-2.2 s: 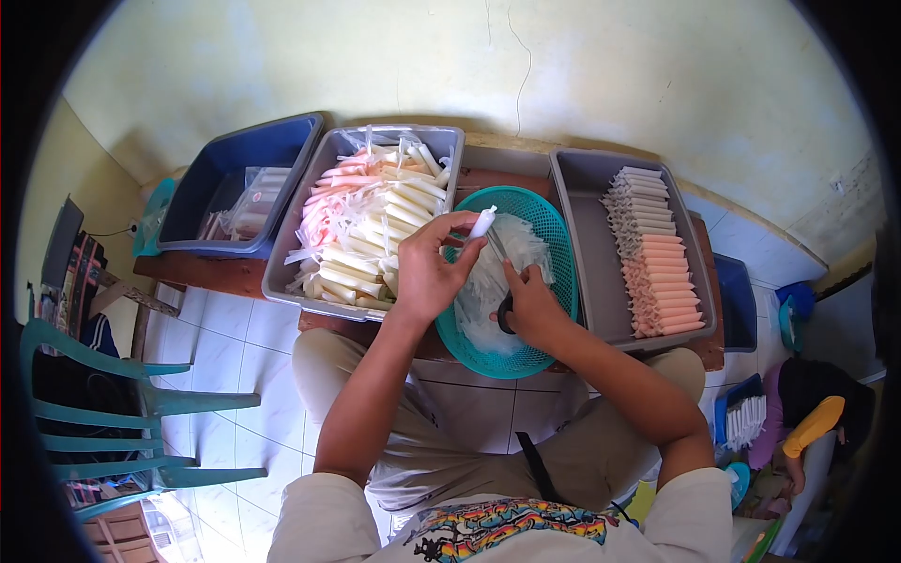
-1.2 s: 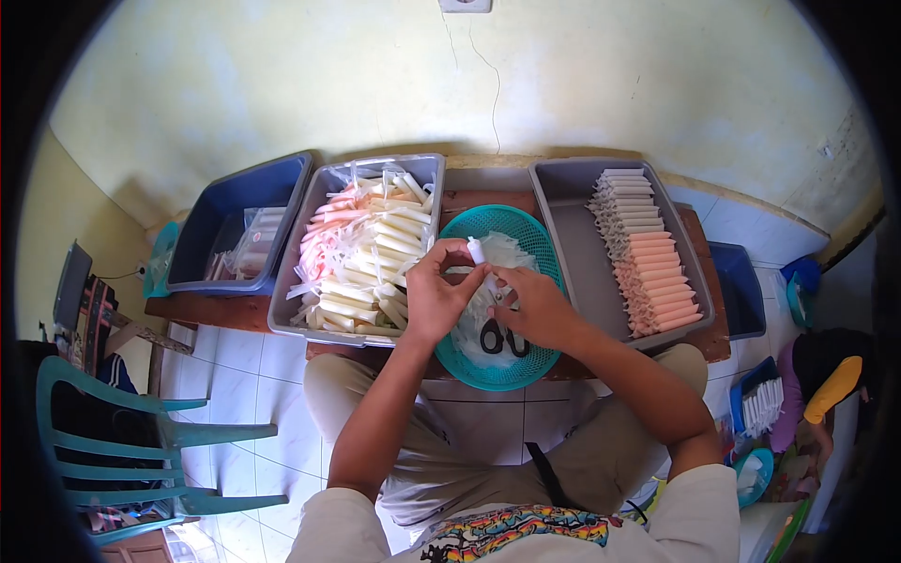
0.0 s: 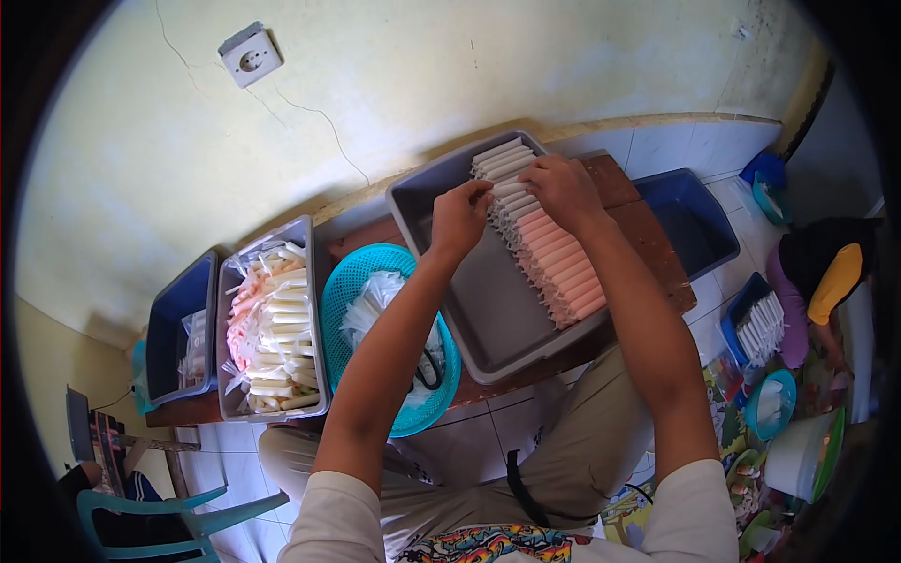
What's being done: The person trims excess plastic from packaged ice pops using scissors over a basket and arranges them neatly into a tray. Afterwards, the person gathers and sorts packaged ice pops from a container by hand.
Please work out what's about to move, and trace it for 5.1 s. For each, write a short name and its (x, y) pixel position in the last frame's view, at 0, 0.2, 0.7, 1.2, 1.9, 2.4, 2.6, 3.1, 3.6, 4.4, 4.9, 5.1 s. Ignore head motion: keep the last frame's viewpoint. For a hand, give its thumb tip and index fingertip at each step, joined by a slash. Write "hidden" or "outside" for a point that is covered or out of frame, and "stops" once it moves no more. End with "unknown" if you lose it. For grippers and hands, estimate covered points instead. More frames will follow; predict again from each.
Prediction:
left hand: (492, 195)/(488, 184) (494, 187)/(488, 177) (492, 186)/(485, 178) (496, 196)/(492, 179) (494, 198)/(490, 177) (494, 202)/(490, 177) (490, 199)/(487, 177) (467, 203)/(465, 185) (352, 287)/(343, 271) (248, 321)/(242, 309) (255, 324)/(251, 314) (258, 320)/(255, 309)
right hand: (529, 186)/(525, 182) (533, 173)/(526, 172) (530, 166)/(525, 165) (533, 166)/(526, 166) (535, 168)/(525, 165) (535, 170)/(526, 165) (535, 174)/(525, 163) (517, 189)/(510, 161) (401, 291)/(381, 254) (274, 340)/(261, 276) (288, 338)/(275, 270) (285, 341)/(276, 273)

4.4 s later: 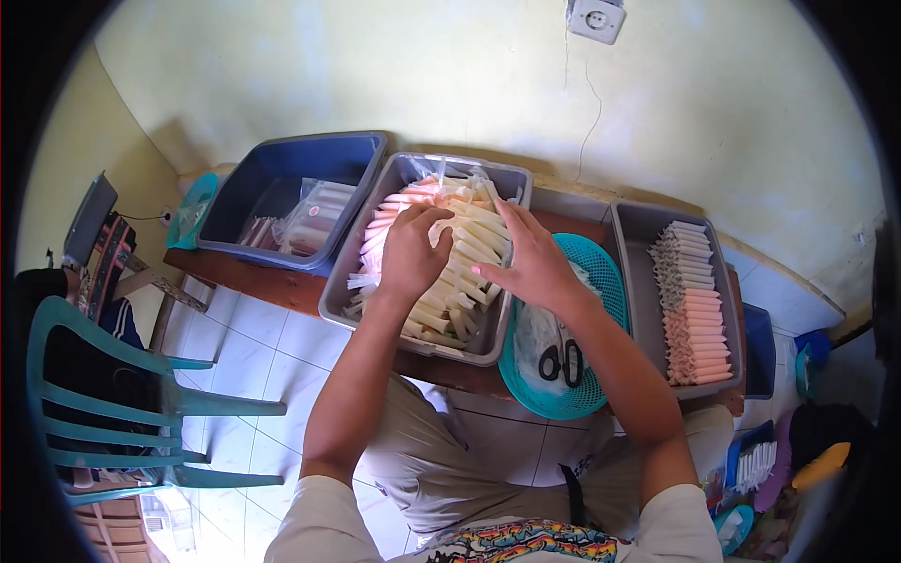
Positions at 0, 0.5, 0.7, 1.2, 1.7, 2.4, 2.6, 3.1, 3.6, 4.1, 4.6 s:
bunch of white ice pops: (477, 235) (477, 235) (477, 235) (458, 238) (458, 238) (457, 237) (458, 236) (468, 234) (462, 229) (410, 175) (404, 188)
left hand: (447, 231)/(448, 215) (434, 237)/(438, 225) (436, 234)/(440, 221) (430, 234)/(440, 223) (432, 238)/(441, 226) (435, 239)/(439, 222) (435, 238)/(438, 220) (440, 232)/(437, 211) (435, 221)/(437, 203) (386, 170)/(384, 157) (374, 186)/(369, 169)
right hand: (479, 269)/(502, 201) (459, 270)/(478, 199) (455, 272)/(474, 202) (456, 274)/(468, 200) (453, 272)/(474, 214) (455, 271)/(469, 207) (458, 271)/(468, 209) (472, 258)/(474, 233) (464, 251)/(466, 216) (419, 196)/(429, 173) (415, 208)/(411, 172)

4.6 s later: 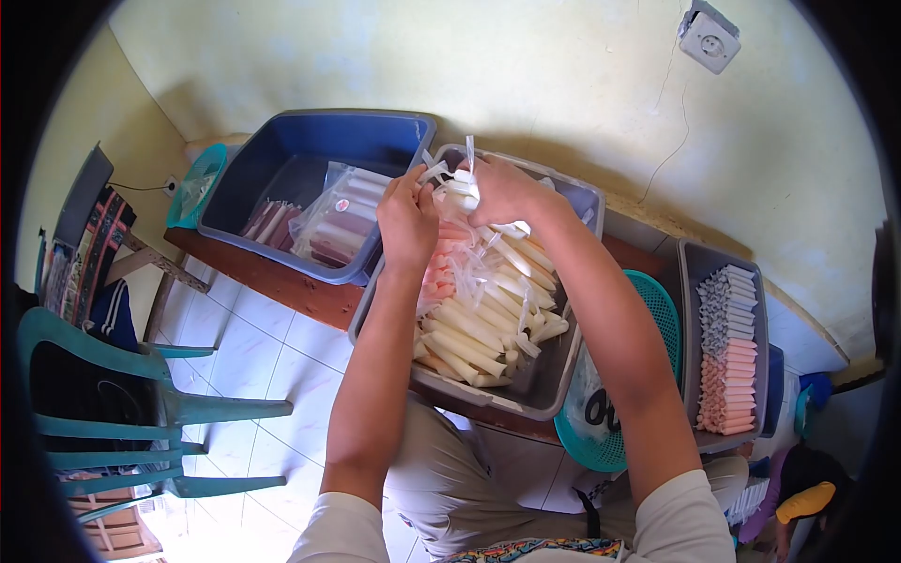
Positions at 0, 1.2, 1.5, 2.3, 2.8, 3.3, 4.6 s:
bunch of white ice pops: (458, 190) (521, 150) (514, 142) (468, 170) (473, 180) (477, 187) (469, 201)
left hand: (425, 186)/(420, 165) (489, 194)/(478, 167) (509, 192)/(483, 146) (490, 210)/(458, 151) (492, 220)/(464, 159) (492, 224)/(464, 158) (471, 226)/(463, 168)
right hand: (470, 217)/(467, 171) (499, 172)/(514, 139) (491, 137)/(509, 105) (445, 167)/(466, 124) (448, 191)/(465, 151) (454, 196)/(470, 153) (475, 196)/(486, 170)

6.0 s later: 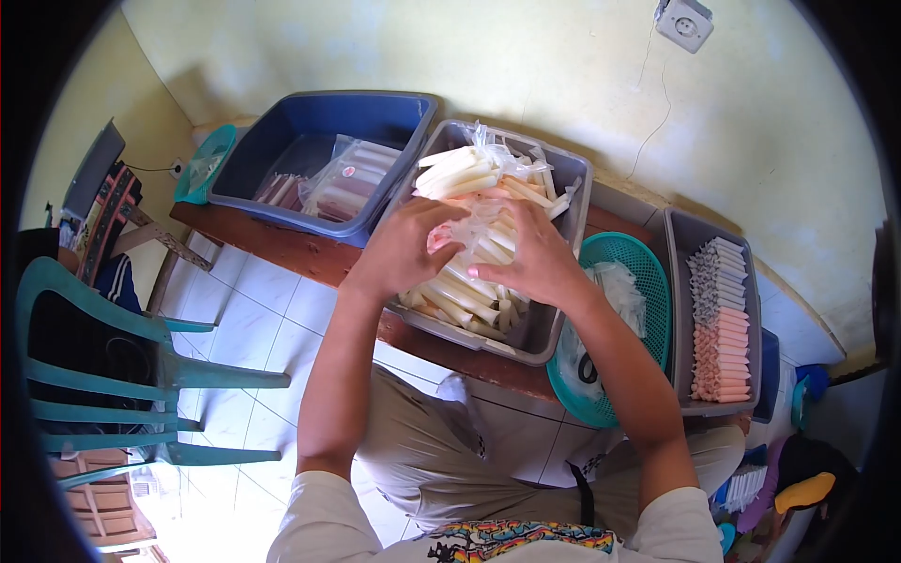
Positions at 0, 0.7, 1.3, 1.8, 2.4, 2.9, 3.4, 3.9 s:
bunch of white ice pops: (467, 272) (467, 271) (475, 267) (475, 264) (473, 260) (484, 246) (515, 221) (534, 163)
left hand: (455, 244)/(462, 212) (431, 296)/(458, 250) (436, 291)/(462, 254) (449, 276)/(471, 237) (443, 263)/(472, 208) (456, 251)/(466, 192) (457, 224)/(448, 168) (496, 244)/(474, 166)
right hand: (478, 263)/(503, 196) (466, 303)/(504, 219) (468, 309)/(498, 226) (478, 300)/(497, 224) (478, 290)/(490, 226) (484, 277)/(495, 220) (497, 247)/(526, 194) (504, 186)/(538, 133)

